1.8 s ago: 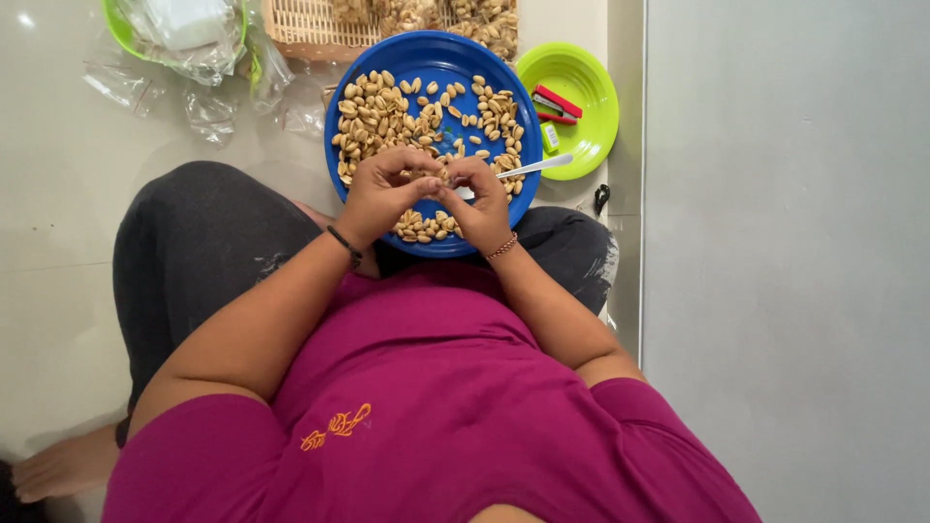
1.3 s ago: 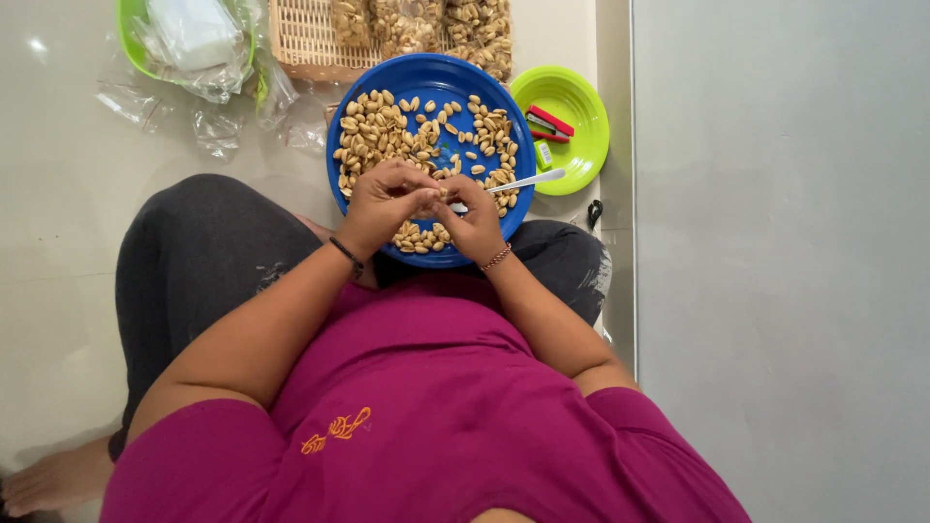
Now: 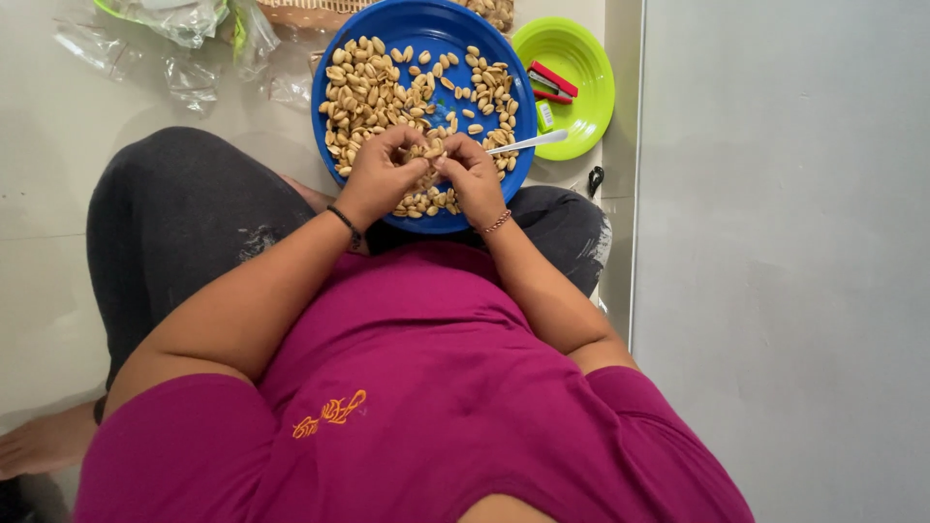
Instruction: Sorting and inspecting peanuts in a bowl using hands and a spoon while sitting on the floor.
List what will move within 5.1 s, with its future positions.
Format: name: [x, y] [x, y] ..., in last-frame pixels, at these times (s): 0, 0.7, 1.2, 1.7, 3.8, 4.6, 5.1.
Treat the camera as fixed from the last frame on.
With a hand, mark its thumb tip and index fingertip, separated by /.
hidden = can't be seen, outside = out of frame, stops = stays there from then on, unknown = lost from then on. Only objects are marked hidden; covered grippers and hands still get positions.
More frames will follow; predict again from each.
left hand: [425, 164]/[428, 150] [429, 155]/[431, 144] [427, 151]/[432, 150] [432, 144]/[433, 140] outside outside outside
right hand: [439, 158]/[440, 153] [436, 156]/[437, 155] [433, 158]/[431, 158] [429, 158]/[435, 147] [390, 182]/[373, 157] [400, 187]/[388, 167] [402, 192]/[391, 173]

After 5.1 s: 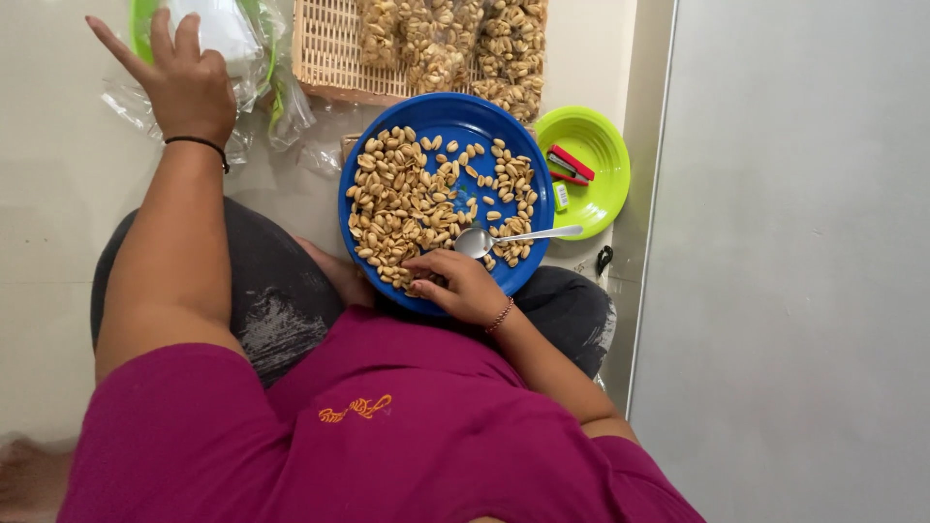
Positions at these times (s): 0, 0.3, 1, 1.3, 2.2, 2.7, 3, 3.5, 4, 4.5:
small clear plastic bag: hidden hidden [406, 198] [439, 215] [456, 203] [452, 226] [451, 223] [452, 222] [451, 235] [444, 228]
left hand: [203, 52]/[213, 69] [216, 50]/[217, 61] [354, 171]/[359, 170] [408, 191]/[410, 188] [459, 221]/[449, 222] [447, 221]/[440, 227] [443, 220]/[432, 231] [443, 218]/[434, 231] [459, 232]/[459, 234] [449, 217]/[445, 212]
right hand: [415, 287]/[406, 267] [419, 284]/[410, 266] [477, 228]/[458, 208] [490, 211]/[469, 198] [456, 221]/[456, 225] [459, 223]/[456, 228] [464, 222]/[452, 221] [463, 226]/[450, 234] [450, 232]/[449, 225] [442, 237]/[443, 237]

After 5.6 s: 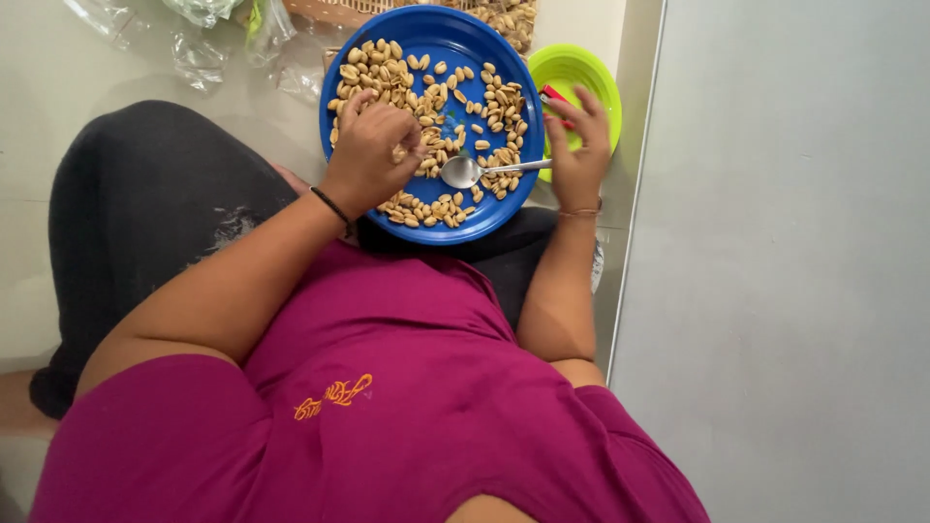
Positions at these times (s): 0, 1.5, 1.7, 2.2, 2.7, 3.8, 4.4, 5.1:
small clear plastic bag: [403, 148] [261, 69] [258, 65] [260, 66] [310, 108] [362, 139] [381, 139] [384, 142]
metal spoon: [503, 169] [397, 128] [366, 121] [382, 180] [513, 164] [494, 151] [482, 153] [489, 148]
left hand: [418, 143]/[411, 147] [311, 77]/[291, 81] [310, 74]/[290, 78] [312, 76]/[290, 79] [339, 104]/[324, 107] [370, 131]/[362, 130] [383, 148]/[370, 134] [392, 158]/[376, 138]
right hand: [547, 121]/[550, 104] [406, 179]/[390, 171] [373, 171]/[357, 164] [395, 224]/[377, 212] [552, 183]/[547, 178] [556, 150]/[540, 148] [542, 152]/[524, 149] [548, 146]/[529, 144]

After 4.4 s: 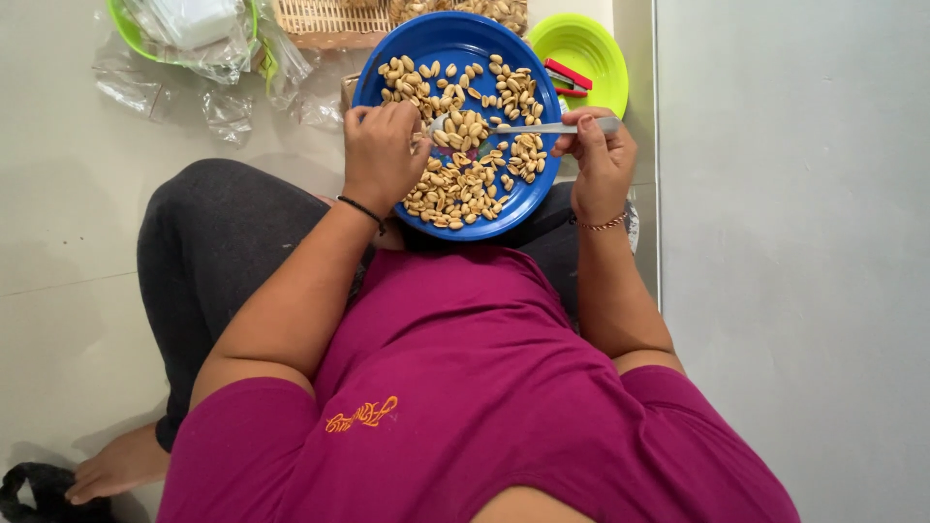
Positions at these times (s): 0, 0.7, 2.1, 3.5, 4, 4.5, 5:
small clear plastic bag: [424, 135] [428, 137] [436, 149] [461, 163] [463, 178] [469, 172] [469, 169]
left hand: [427, 144]/[415, 132] [438, 151]/[421, 135] [441, 139]/[447, 137] [470, 174]/[469, 166] [452, 175]/[454, 178] [468, 175]/[456, 181] [464, 170]/[450, 182]
right hand: [591, 116]/[570, 116] [596, 108]/[574, 110] [568, 121]/[590, 95] [467, 147]/[476, 173] [468, 167]/[480, 174] [472, 168]/[488, 171] [476, 165]/[471, 171]

